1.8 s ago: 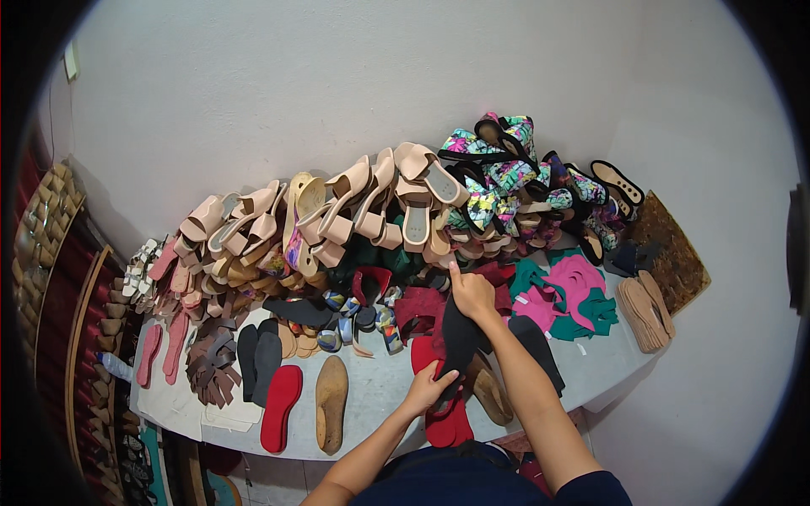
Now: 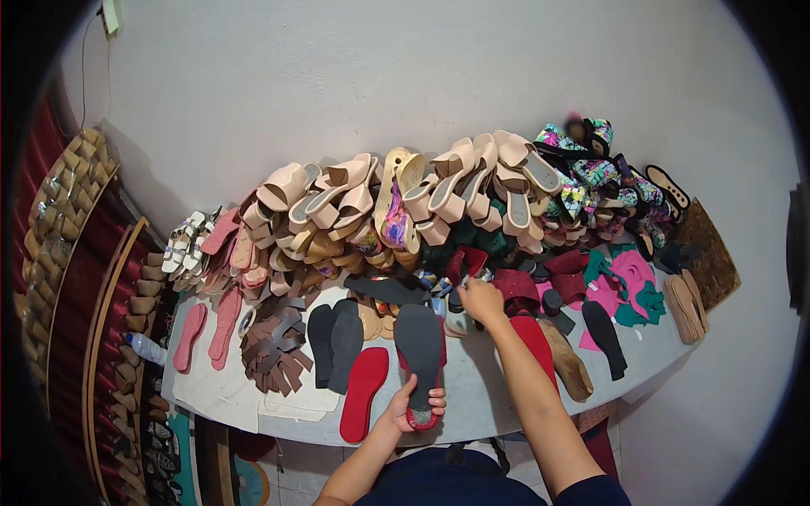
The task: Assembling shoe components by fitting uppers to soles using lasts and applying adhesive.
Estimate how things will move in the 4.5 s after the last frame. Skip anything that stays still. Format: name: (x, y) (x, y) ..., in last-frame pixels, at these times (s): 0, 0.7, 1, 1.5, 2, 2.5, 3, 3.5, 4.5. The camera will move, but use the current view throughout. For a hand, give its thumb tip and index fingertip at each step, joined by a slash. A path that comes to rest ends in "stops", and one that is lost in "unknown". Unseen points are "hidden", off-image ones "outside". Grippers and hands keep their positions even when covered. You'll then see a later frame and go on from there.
red slide sandal with maroon strap and dark gray sole: (420, 361) (408, 355) (412, 355) (421, 356) (426, 354) (453, 360) (471, 353) (480, 353) (473, 375)
blue and yellow patterned block heel: (457, 311) (475, 357) (474, 357) (471, 388) (465, 404) (467, 409) (467, 409) hidden hidden
left hand: (413, 374)/(432, 389) (388, 359)/(419, 370) (395, 359)/(426, 370) (404, 359)/(432, 374) (408, 356)/(434, 377) (446, 375)/(454, 374) (463, 390)/(444, 364) (467, 389)/(457, 365) (459, 401)/(456, 395)
right hand: (459, 290)/(470, 289) (471, 372)/(476, 353) (467, 368)/(483, 345) (465, 388)/(480, 367) (458, 402)/(479, 408) (461, 359)/(470, 349) (478, 351)/(488, 335) (480, 350)/(494, 332) (479, 373)/(484, 362)

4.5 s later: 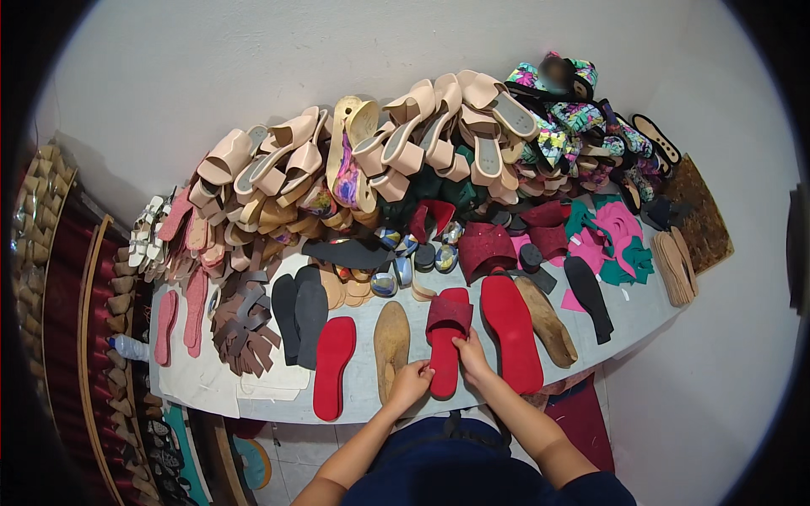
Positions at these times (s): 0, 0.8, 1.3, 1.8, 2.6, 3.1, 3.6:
left hand: (432, 369)/(430, 362) (437, 379)/(431, 359) (437, 382)/(428, 360) (438, 378)/(429, 356) (437, 377)/(422, 356) (437, 376)/(436, 373) (439, 395)/(440, 376)
right hand: (453, 337)/(459, 323) (454, 346)/(475, 334) (455, 348)/(476, 333) (456, 346)/(472, 331) (438, 373)/(454, 352) (447, 372)/(443, 362) (449, 391)/(446, 374)

